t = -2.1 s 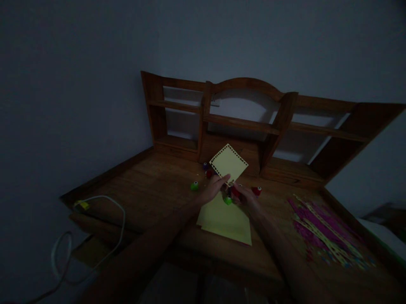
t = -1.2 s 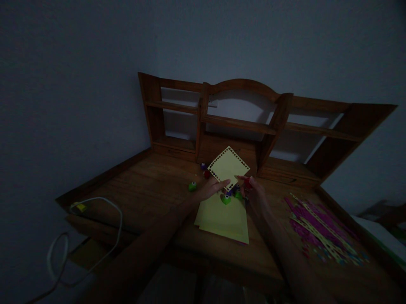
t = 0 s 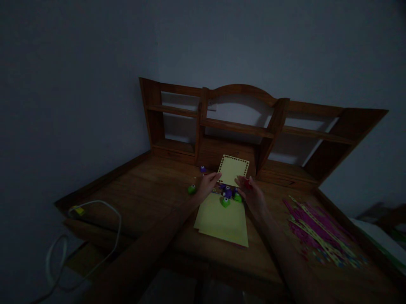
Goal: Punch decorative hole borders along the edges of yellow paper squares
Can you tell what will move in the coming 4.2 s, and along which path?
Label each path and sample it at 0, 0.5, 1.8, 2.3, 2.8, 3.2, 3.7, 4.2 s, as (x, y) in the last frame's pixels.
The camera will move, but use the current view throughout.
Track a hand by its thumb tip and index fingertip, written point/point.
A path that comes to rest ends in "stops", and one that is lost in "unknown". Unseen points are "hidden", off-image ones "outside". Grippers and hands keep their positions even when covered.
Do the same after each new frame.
yellow paper square with punched border: (233, 171) (233, 170) (227, 175) (228, 176) (222, 169) stops
red craft punch: (249, 182) (249, 184) (245, 185) (260, 182) (253, 187) (248, 191) hidden hidden
green craft punch: (237, 197) (237, 197) (237, 197) (237, 197) (237, 197) (237, 197) (242, 190) (246, 183)
left hand: (221, 175)/(222, 178) (226, 182)/(224, 179) (218, 172)/(223, 176) (223, 179)/(223, 184) (218, 175)/(216, 181) (224, 180)/(223, 179) (220, 174)/(220, 179) (221, 175)/(221, 178)
right hand: (250, 179)/(245, 177) (252, 179)/(246, 179) (248, 179)/(243, 181) (268, 176)/(257, 181) unknown

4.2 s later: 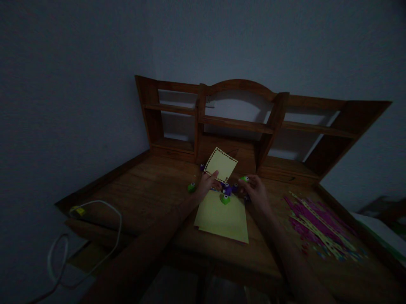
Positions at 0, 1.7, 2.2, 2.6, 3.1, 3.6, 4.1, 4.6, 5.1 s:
yellow paper square with punched border: (221, 165) (222, 168) (223, 169) (223, 170) (223, 168) (224, 163) (225, 164) (225, 164) (231, 169)
green craft punch: (246, 180) (257, 203) (252, 187) (249, 180) (247, 174) (233, 178) (231, 181) (231, 180) (229, 183)
left hand: (220, 172)/(220, 175) (226, 178)/(224, 172) (227, 180)/(225, 178) (227, 180)/(225, 178) (226, 176)/(224, 180) (225, 174)/(225, 179) (225, 176)/(223, 181) (225, 177)/(223, 181) (225, 176)/(222, 190)
right hand: (241, 181)/(244, 178) (249, 210)/(253, 188) unknown

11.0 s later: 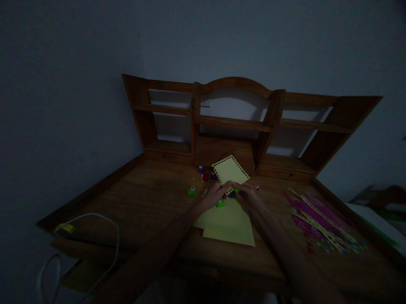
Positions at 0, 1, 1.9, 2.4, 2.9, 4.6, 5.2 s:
yellow paper square with punched border: (230, 172) (231, 170) (231, 171) (213, 166) (208, 165) (220, 167) (219, 168)
green craft punch: (235, 190) (234, 186) (237, 185) (242, 181) (228, 194) (226, 200) (226, 200)
purple craft punch: (231, 195) (231, 195) (231, 195) (231, 195) hidden (233, 189) (236, 180)
left hand: (231, 182)/(232, 188) (229, 179)/(228, 190) (228, 179)/(228, 189) (221, 173)/(222, 179) (219, 173)/(218, 177) (227, 178)/(225, 177) (226, 179)/(224, 174)
right hand: (233, 184)/(234, 186) (234, 182)/(235, 187) (237, 179)/(238, 187) (244, 178)/(243, 179) (225, 193)/(225, 192) (232, 188)/(230, 183) (235, 182)/(236, 178)

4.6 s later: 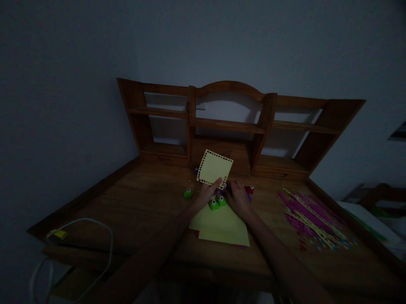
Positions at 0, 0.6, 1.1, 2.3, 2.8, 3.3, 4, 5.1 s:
yellow paper square with punched border: (215, 169) (214, 170) (215, 171) (220, 172) (223, 172) stops
purple craft punch: (228, 191) (231, 181) (231, 181) (230, 185) (227, 186) stops
left hand: (222, 179)/(221, 178) (222, 180)/(220, 176) (222, 182)/(221, 177) (223, 183)/(224, 178) (223, 182)/(224, 187) (225, 184)/(227, 182) stops
right hand: (228, 190)/(226, 185) (231, 184)/(232, 179) (229, 184)/(231, 180) (226, 189)/(228, 183) (229, 184)/(227, 185) (228, 186)/(230, 192) (228, 185)/(233, 194) (229, 183)/(231, 191)

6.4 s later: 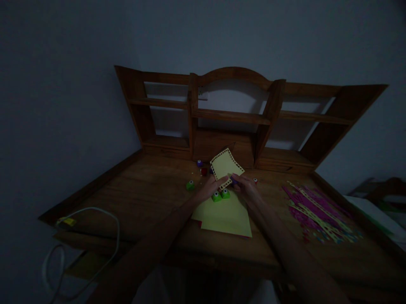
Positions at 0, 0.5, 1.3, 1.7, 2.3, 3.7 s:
yellow paper square with punched border: (226, 166) (226, 167) (219, 161) (222, 165) (194, 152) (207, 158)
purple craft punch: (233, 181) (235, 179) (238, 176) (237, 175) (241, 173) (238, 178)
left hand: (229, 177)/(230, 172) (229, 177)/(230, 171) (223, 171)/(221, 162) (226, 174)/(226, 168) (202, 159)/(208, 163) (217, 169)/(218, 167)

